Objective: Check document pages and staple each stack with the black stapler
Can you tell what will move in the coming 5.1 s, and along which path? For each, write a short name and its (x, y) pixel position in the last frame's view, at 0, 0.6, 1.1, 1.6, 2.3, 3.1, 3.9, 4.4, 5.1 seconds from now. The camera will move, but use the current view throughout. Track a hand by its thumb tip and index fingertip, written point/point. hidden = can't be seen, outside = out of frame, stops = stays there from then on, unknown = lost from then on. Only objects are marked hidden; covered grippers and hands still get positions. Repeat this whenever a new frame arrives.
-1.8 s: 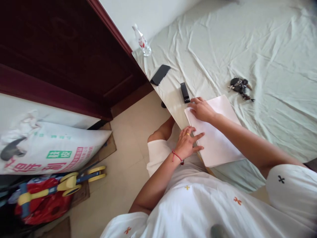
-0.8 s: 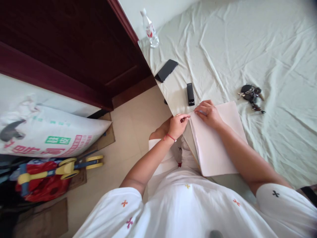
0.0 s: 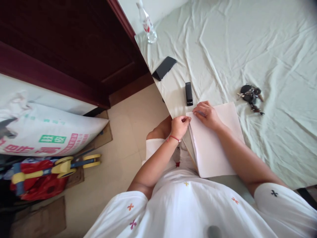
stack of white paper: (216, 139) (216, 139) (216, 140) (216, 141) (215, 140) (215, 141) (214, 141) (212, 142) (207, 138)
left hand: (190, 117)/(190, 119) (189, 119)/(189, 121) (189, 120)/(185, 117) (189, 121)/(186, 118) (190, 121)/(186, 116) (189, 122)/(186, 114) (197, 131)/(200, 139) (197, 137)/(200, 135) (189, 136)/(192, 131)
right hand: (194, 112)/(192, 113) (192, 112)/(191, 114) (192, 112)/(191, 115) (191, 113)/(189, 112) (191, 112)/(189, 114) (190, 114)/(188, 115) (192, 110)/(190, 112) (197, 113)/(194, 115) (219, 113)/(219, 100)

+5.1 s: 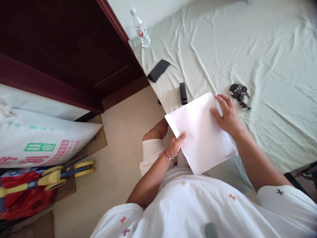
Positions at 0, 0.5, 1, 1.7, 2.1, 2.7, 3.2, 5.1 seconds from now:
stack of white paper: (202, 133) (202, 126) (204, 101) (204, 129) (213, 134) (211, 141) (213, 141) (211, 126)
left hand: (185, 132)/(188, 128) (183, 125)/(185, 120) (190, 115)/(188, 106) (195, 134)/(195, 130) (198, 136)/(200, 136) (183, 115)/(184, 113) (184, 116)/(183, 113) (176, 105)/(181, 94)
right hand: (211, 109)/(211, 98) (223, 127)/(217, 128) (224, 113)/(221, 113) (228, 132)/(228, 136) (230, 121)/(223, 123) (224, 128)/(219, 131) (225, 126)/(221, 128) (219, 110)/(221, 114)

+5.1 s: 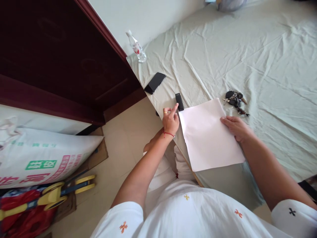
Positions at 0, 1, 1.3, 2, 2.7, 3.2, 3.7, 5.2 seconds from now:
stack of white paper: (210, 136) (213, 139) (211, 150) (204, 143) (206, 138) (209, 137) (209, 137) (212, 143)
left hand: (173, 115)/(178, 104) (183, 119)/(177, 109) (191, 142)/(192, 139) (186, 138)/(186, 134) (180, 136)/(181, 143) (183, 136)/(182, 145) (183, 137)/(182, 144) unknown

